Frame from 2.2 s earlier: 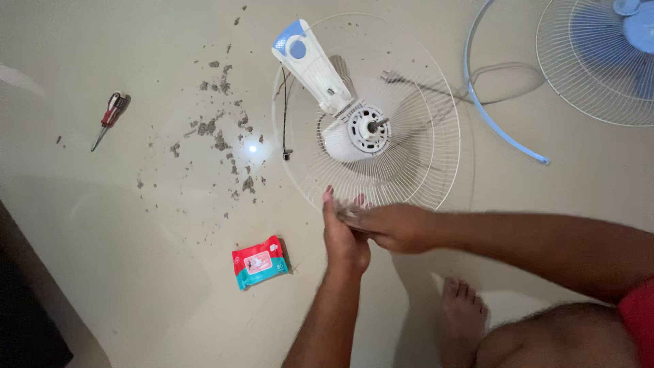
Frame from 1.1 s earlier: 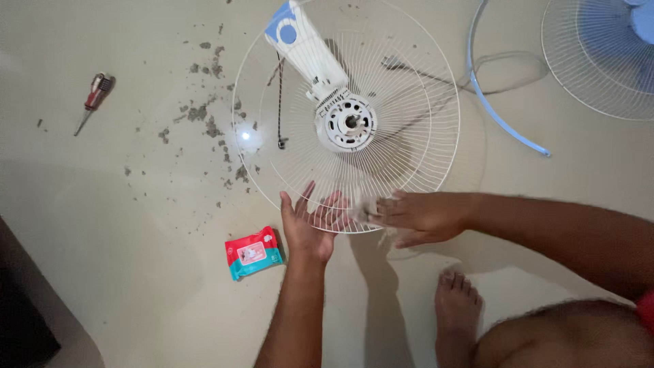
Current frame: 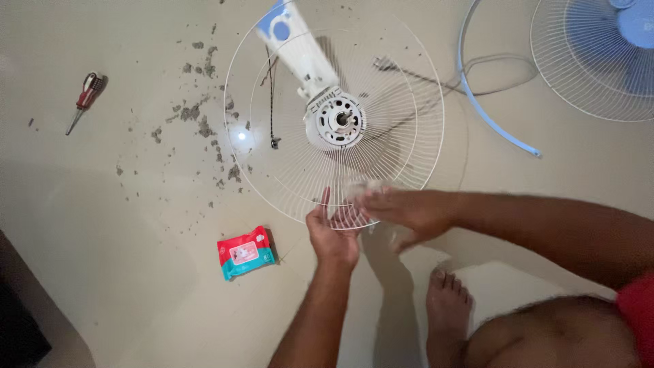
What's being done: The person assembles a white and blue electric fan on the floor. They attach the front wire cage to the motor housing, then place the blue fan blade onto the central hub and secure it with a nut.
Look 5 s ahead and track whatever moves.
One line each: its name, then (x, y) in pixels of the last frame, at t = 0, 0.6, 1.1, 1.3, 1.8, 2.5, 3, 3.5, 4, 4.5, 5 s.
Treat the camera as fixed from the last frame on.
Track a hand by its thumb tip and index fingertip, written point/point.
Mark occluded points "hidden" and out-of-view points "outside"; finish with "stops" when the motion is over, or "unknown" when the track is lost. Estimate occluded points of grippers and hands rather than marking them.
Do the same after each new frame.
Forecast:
white fan body with rear wire cage: (336, 119) (336, 119) (330, 126) (335, 125) (328, 115) (316, 118) (319, 123) (303, 112) (314, 126) (306, 117) (309, 119)
dirty wet wipe: (362, 191) (329, 154) (341, 214) (348, 211) (359, 133) (339, 144) (375, 208) (363, 185) (353, 107) (357, 155) (333, 113)
left hand: (318, 210)/(331, 193) (300, 213)/(326, 191) (321, 214)/(327, 197) (331, 212)/(336, 196) (330, 212)/(328, 196) (310, 212)/(309, 195) (308, 212)/(311, 194) (313, 209)/(299, 183) (294, 229)/(292, 196) (318, 213)/(284, 194) (314, 217)/(278, 191)
right hand: (394, 244)/(363, 209) (342, 207)/(330, 165) (372, 177)/(367, 165) (362, 198)/(357, 180) (383, 139)/(364, 127) (352, 167)/(339, 149) (388, 196)/(378, 192) (385, 189)/(371, 189) (387, 91)/(369, 89) (388, 181)/(366, 174) (357, 151)/(342, 142)

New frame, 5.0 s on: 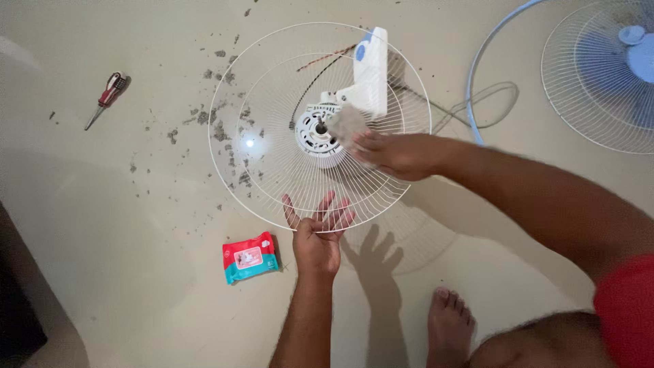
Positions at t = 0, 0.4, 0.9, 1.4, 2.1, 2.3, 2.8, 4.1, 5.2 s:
white fan body with rear wire cage: (323, 129) (326, 126) (330, 149) (333, 171) (332, 179) (332, 177) (337, 169) (336, 178) (335, 180)
dirty wet wipe: (347, 125) (398, 143) (437, 192) (450, 106) (456, 132) (458, 140) (458, 134) (384, 126) (397, 139)
left hand: (322, 224)/(288, 196) (318, 224)/(289, 193) (304, 251)/(279, 212) (300, 272)/(280, 234) (258, 257)/(246, 245) (250, 252)/(228, 241) (353, 195)/(325, 159) (332, 131)/(332, 122) (336, 132)/(335, 127)
right hand: (368, 163)/(354, 152) (405, 141)/(403, 143) (458, 157)/(451, 168) (459, 80)/(451, 84) (444, 115)/(447, 115) (454, 118)/(451, 109) (466, 119)/(455, 106) (394, 155)/(381, 129) (410, 173)/(393, 151)

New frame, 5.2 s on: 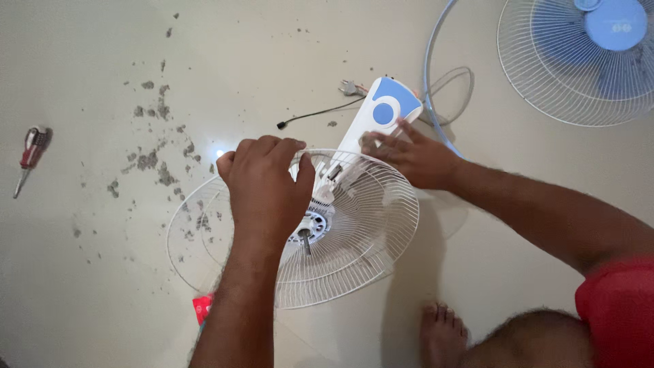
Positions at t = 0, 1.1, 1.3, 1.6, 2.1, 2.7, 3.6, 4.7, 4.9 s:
white fan body with rear wire cage: (313, 210) (314, 208) (312, 210) (312, 211) (311, 211) (304, 212) (256, 202) stops
dirty wet wipe: (370, 141) (403, 70) (373, 85) (384, 68) hidden hidden outside hidden hidden
left hand: (304, 157)/(301, 152) (310, 160)/(301, 152) (309, 162)/(299, 152) (310, 162)/(299, 153) (311, 163)/(298, 154) (308, 165)/(300, 158) (299, 184)/(282, 142) (178, 207)/(181, 143) (155, 194)/(160, 140)
right hand: (389, 174)/(368, 155) (397, 126)/(394, 91) (379, 144)/(370, 112) (378, 124)/(376, 90) (398, 120)/(395, 88) (424, 132)/(419, 115) outside (132, 200)/(152, 128) (205, 267)/(197, 197)

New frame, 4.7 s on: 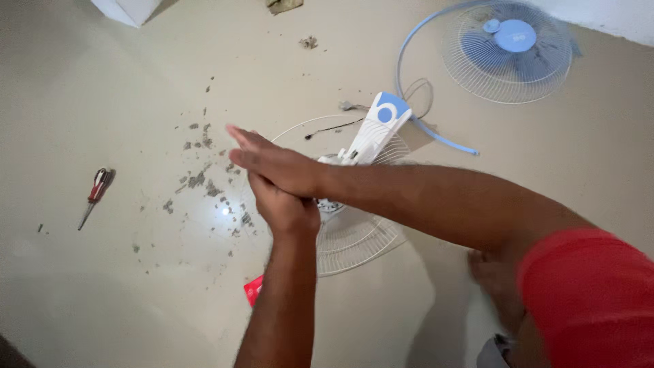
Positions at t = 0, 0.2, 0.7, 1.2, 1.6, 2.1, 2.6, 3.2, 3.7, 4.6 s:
front wire cage with blue center cap: (510, 49) (510, 49) (510, 49) (505, 36) (495, 46) (511, 65) (512, 69) (577, 115) (577, 115) (558, 130)
blue three-bladed fan propeller: (508, 48) (508, 48) (508, 48) (508, 48) (498, 42) (514, 61) (514, 67) (576, 113) (576, 113) (561, 123)
small round blue nut: (492, 26) (492, 26) (492, 26) (492, 26) (492, 26) (492, 26) (502, 40) (498, 81) (480, 82) (496, 70)
left hand: (256, 160)/(247, 134) (238, 159)/(230, 140) (316, 177)/(322, 169) (393, 166)/(394, 161) (413, 171)/(412, 167) (422, 161)/(421, 158) (423, 164)/(421, 161) (427, 153)/(426, 149) (430, 154)/(429, 151) (423, 174)/(424, 174)
right hand: (233, 152)/(228, 129) (279, 188)/(260, 167) (440, 121)/(449, 112) (467, 125)/(479, 100) (491, 123)/(497, 100) (500, 122)/(508, 111) (463, 110)/(469, 95) (473, 144)/(480, 131) (444, 153)/(443, 141) (567, 165)/(580, 168)

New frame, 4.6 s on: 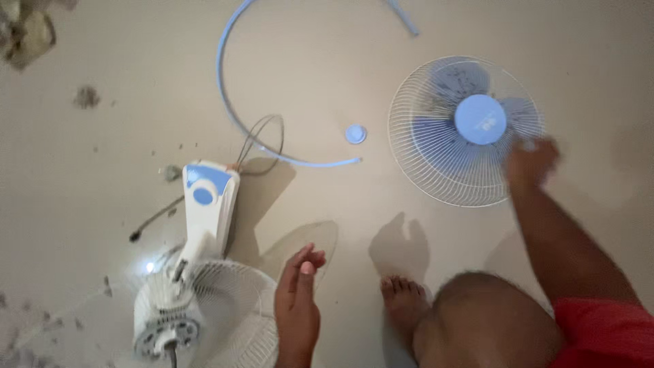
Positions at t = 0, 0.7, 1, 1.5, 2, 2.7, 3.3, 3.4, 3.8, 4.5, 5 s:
front wire cage with blue center cap: (472, 127) (454, 87) (456, 85) (433, 96) (423, 109) (415, 97) (402, 89) (390, 86) (356, 85) (342, 86) (364, 112)
blue three-bladed fan propeller: (473, 123) (459, 83) (461, 80) (440, 83) (428, 92) (420, 88) (420, 88) (420, 88) (420, 88) (504, 103) (471, 83)
left hand: (307, 262)/(313, 245) (335, 209)/(344, 201) (340, 206)/(348, 200) (338, 208)/(344, 202) (367, 190)/(362, 182) (383, 187)/(365, 179) (352, 191)/(333, 189) (349, 195)/(332, 198) (332, 196)/(342, 195) (332, 189)/(340, 184) (356, 194)/(354, 185)
right hand: (494, 133)/(509, 132) (505, 133)/(514, 136) (463, 113)/(488, 74) (436, 107)/(448, 78) (490, 82)/(491, 104) (487, 71)/(487, 95) (472, 67)/(466, 69) (459, 69)/(454, 68) (423, 109)/(422, 83) (485, 132)/(494, 108) (484, 90)/(454, 90)

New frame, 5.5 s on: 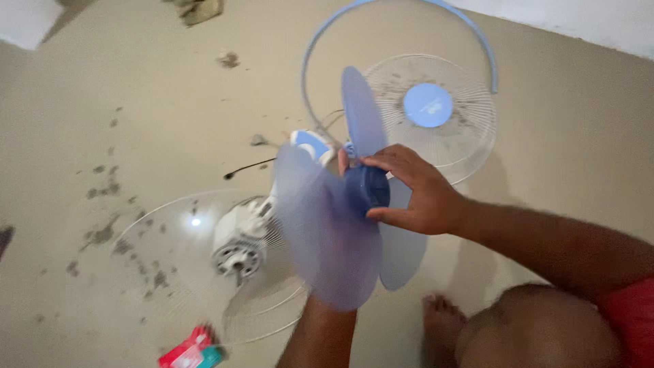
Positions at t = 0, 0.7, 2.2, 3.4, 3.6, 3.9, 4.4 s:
blue three-bladed fan propeller: (365, 190) (110, 351) outside outside outside outside outside
left hand: (326, 193)/(346, 159) (206, 224)/(222, 189) (138, 244)/(130, 216) (186, 210)/(199, 189) (133, 249)/(142, 194) (50, 317)/(48, 243) (17, 339)/outside
right hand: (375, 219)/(366, 162) (262, 352)/(217, 305) outside/(134, 307) (135, 203)/(114, 170) (169, 301)/(104, 304) outside outside

